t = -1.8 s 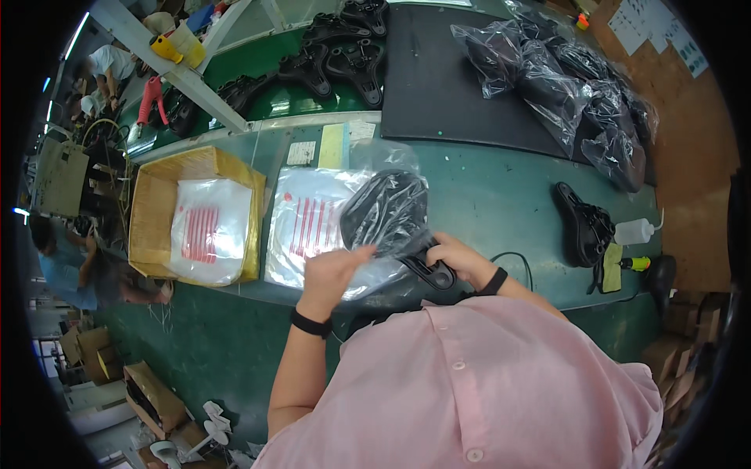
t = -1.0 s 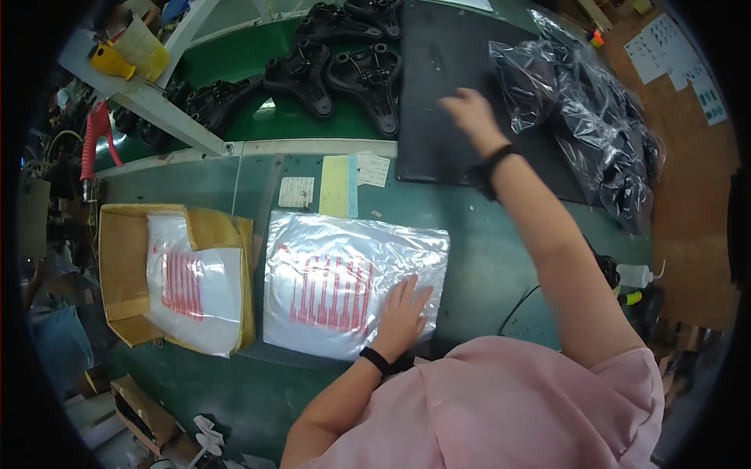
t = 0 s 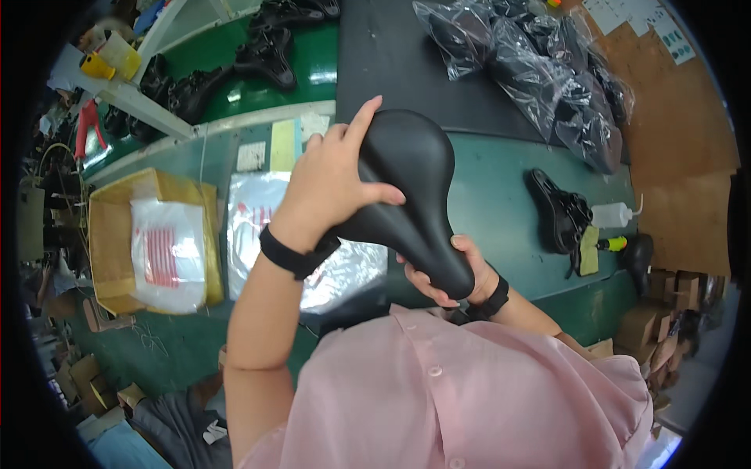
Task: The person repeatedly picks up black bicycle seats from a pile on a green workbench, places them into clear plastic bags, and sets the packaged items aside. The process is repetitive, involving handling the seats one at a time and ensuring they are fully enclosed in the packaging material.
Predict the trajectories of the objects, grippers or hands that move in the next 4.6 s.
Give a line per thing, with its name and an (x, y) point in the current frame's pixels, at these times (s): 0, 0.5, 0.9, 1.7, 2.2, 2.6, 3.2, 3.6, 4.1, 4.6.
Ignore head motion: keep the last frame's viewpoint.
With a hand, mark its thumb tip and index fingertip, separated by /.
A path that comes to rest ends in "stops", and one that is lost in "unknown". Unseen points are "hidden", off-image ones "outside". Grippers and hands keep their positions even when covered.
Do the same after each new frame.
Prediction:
black bicycle seat: (405, 193) (478, 214) (464, 219) (375, 175) (314, 254) (338, 197) hidden hidden hidden hidden
black bicycle seat: (268, 56) (268, 56) (268, 56) (268, 56) (268, 56) (268, 56) (268, 56) (304, 42) (316, 128) (387, 290)
clear plastic bag: (307, 246) (307, 246) (309, 239) (312, 249) (295, 253) (362, 210) hidden hidden hidden hidden
left hand: (394, 196)/(376, 105) (389, 244)/(369, 227) (355, 234)/(356, 240) (270, 273)/(275, 266) (278, 257)/(282, 242) (454, 318)/(464, 307) (344, 264)/(339, 241) (334, 265)/(338, 255) (348, 199)/(288, 118) (335, 230)/(325, 194)
right hand: (459, 233)/(403, 260) (482, 260)/(507, 228) (467, 258)/(461, 243) (387, 219)/(392, 193) (363, 260)/(349, 236) (365, 242)/(373, 216) (464, 43)/(459, 45) (320, 84)/(341, 58) (392, 168)/(353, 192) (460, 285)/(434, 287)

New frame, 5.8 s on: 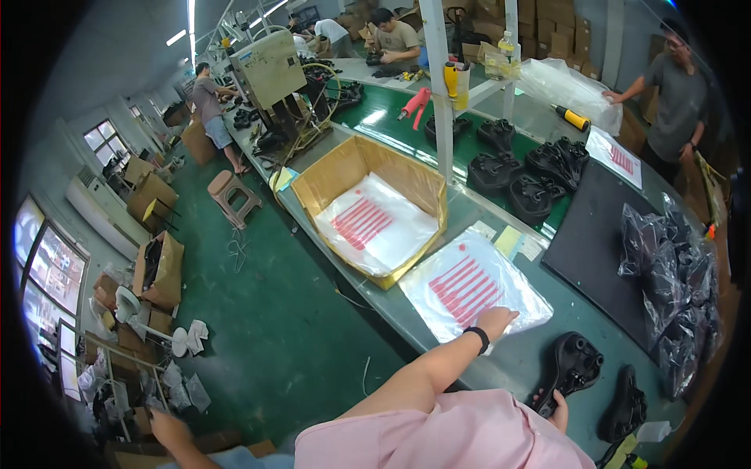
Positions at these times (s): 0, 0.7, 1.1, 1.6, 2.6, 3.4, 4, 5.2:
black bicycle seat: (570, 367) (530, 291) (557, 291) (498, 308) hidden hidden hidden hidden
black bicycle seat: (534, 195) (534, 195) (534, 195) (534, 195) (534, 195) (520, 264) (579, 315) (577, 374)
left hand: (515, 318)/(505, 321) (503, 319)/(500, 321) (455, 279)/(460, 276) (476, 274)/(481, 274) (479, 336)/(482, 333) (503, 255)/(501, 254) (550, 317)/(556, 246) (513, 335)/(502, 331)
right hand: (557, 390)/(546, 392) (524, 322)/(518, 318) (541, 324)/(550, 311) (505, 351)/(513, 324) (602, 231)/(598, 235) (560, 293)/(576, 258) (589, 353)/(549, 364) (558, 397)/(555, 393)

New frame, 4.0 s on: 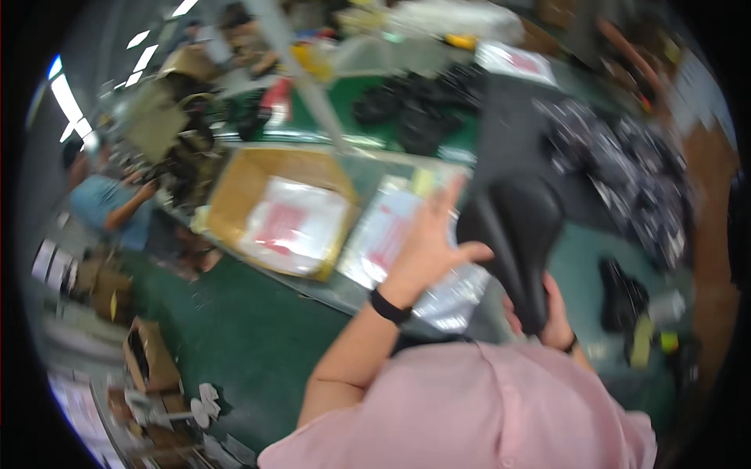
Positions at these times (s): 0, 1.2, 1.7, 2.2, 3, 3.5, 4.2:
black bicycle seat: (516, 238) (552, 287) (484, 236) (486, 234) (455, 247) (559, 193) hidden
black bicycle seat: (425, 127) (425, 127) (425, 127) (425, 127) (425, 127) (425, 127) (436, 160)
clear plastic bag: (405, 252) (422, 257) (412, 261) (418, 271) (441, 238) (559, 216) hidden
left hand: (484, 252)/(457, 176) (469, 273)/(457, 273) (461, 283)/(451, 281) (379, 255)/(380, 255) (450, 279)/(450, 276) (514, 310)/(522, 290) (413, 218)/(417, 216)
right hand: (549, 270)/(508, 296) (544, 315)/(540, 311) (486, 275)/(477, 268) (482, 269)/(487, 259) (472, 285)/(475, 269) (571, 221)/(566, 220) (462, 169)/(470, 177)

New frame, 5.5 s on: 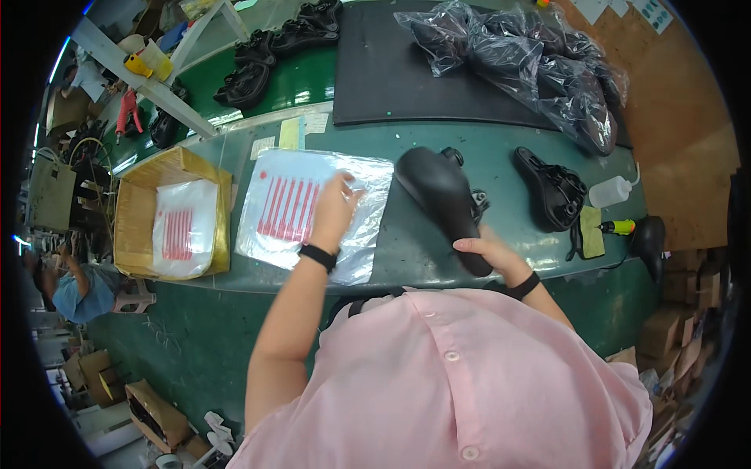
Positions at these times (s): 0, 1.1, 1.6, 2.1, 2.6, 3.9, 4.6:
black bicycle seat: (442, 199) (334, 166) (355, 149) (324, 216) (382, 128) hidden hidden
black bicycle seat: (244, 84) (244, 84) (244, 84) (244, 84) (244, 84) (414, 141) (455, 169)
clear plastic bag: (315, 213) (305, 216) (322, 219) (313, 205) (413, 146) hidden hidden
left hand: (362, 191)/(350, 178) (347, 216)/(340, 219) (279, 223)/(281, 222) (298, 218)/(303, 210) (408, 238)/(417, 217) (314, 208)/(311, 199) (375, 216)/(370, 206)
right hand: (463, 240)/(460, 227) (349, 201)/(348, 195) (372, 192)/(380, 172) (369, 242)/(363, 217) (427, 160)/(423, 153) (477, 141)/(480, 139) (458, 208)/(469, 192)

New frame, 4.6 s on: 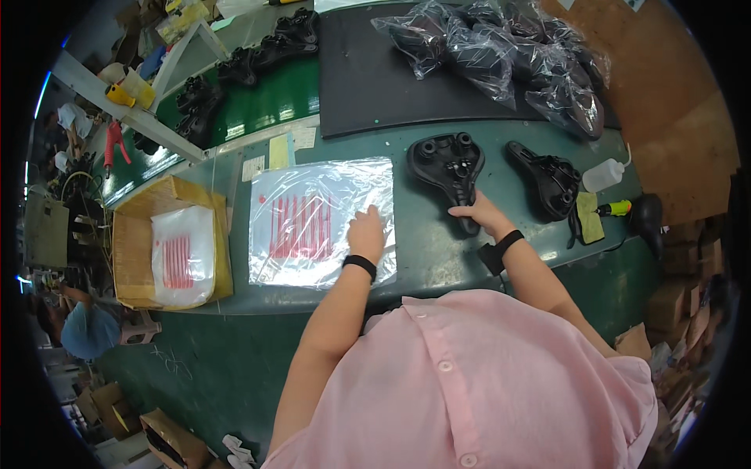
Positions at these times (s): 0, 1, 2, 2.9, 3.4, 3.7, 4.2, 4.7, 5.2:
black bicycle seat: (448, 172) (371, 151) (328, 175) hidden hidden hidden hidden hidden hidden
black bicycle seat: hidden hidden (269, 43) (285, 65) (295, 80) (417, 151) (422, 183) (325, 135) (323, 146)
clear plastic bag: (322, 223) (314, 251) (352, 187) hidden hidden hidden hidden hidden hidden
left hand: (372, 226)/(367, 217) (256, 243)/(262, 244) (412, 271)/(425, 250) (322, 244)/(307, 227) (317, 232)/(303, 210) (298, 213)/(283, 191) (347, 202)/(339, 204) (336, 211)/(335, 213) (261, 230)/(263, 230)
right hand: (454, 209)/(464, 192) (393, 201)/(394, 187) (368, 219)/(367, 208) (305, 52)/(307, 37) (365, 94)/(369, 78) (476, 200)/(485, 165) (439, 225)/(436, 222) (374, 203)/(367, 194) (361, 200)/(365, 187)

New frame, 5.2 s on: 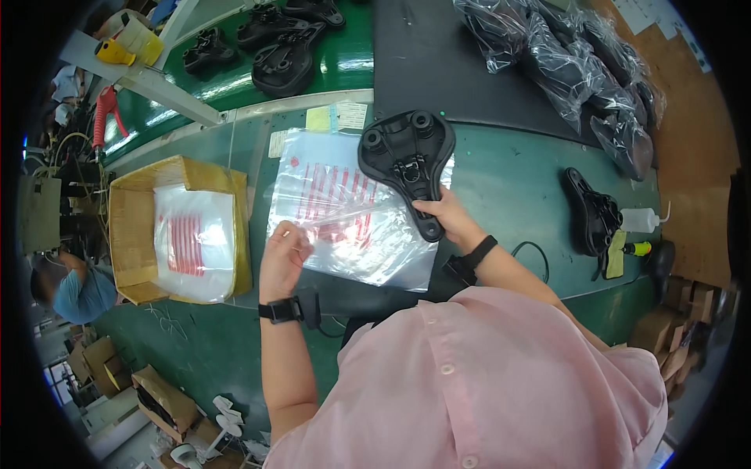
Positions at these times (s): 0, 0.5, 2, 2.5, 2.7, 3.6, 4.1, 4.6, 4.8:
black bicycle seat: (408, 161) (371, 234) hidden hidden hidden hidden hidden hidden hidden
black bicycle seat: (285, 64) (285, 64) (372, 79) (495, 208) (489, 205) (397, 170) (425, 147) (380, 204) (403, 187)
clear plastic bag: (352, 225) (330, 226) hidden hidden hidden hidden hidden hidden hidden
clear plastic bag: hidden hidden (355, 206) (355, 206) (348, 204) (342, 215) (360, 233) (385, 219) (411, 201)
left hand: (296, 228)/(297, 229) (325, 212)/(333, 204) (358, 239)/(362, 236) (426, 233)/(417, 213) (409, 222)/(393, 227) (403, 227)/(393, 232) (321, 236)/(327, 240) (424, 274)/(426, 263) (444, 300)/(451, 289)
right hand: (415, 204)/(418, 187) (417, 244)/(411, 211) (408, 77)/(401, 80) (499, 256)/(500, 242) (525, 238)/(537, 212) (421, 225)/(413, 207) (445, 214)/(452, 176) (426, 246)/(423, 221) (433, 233)/(432, 219)

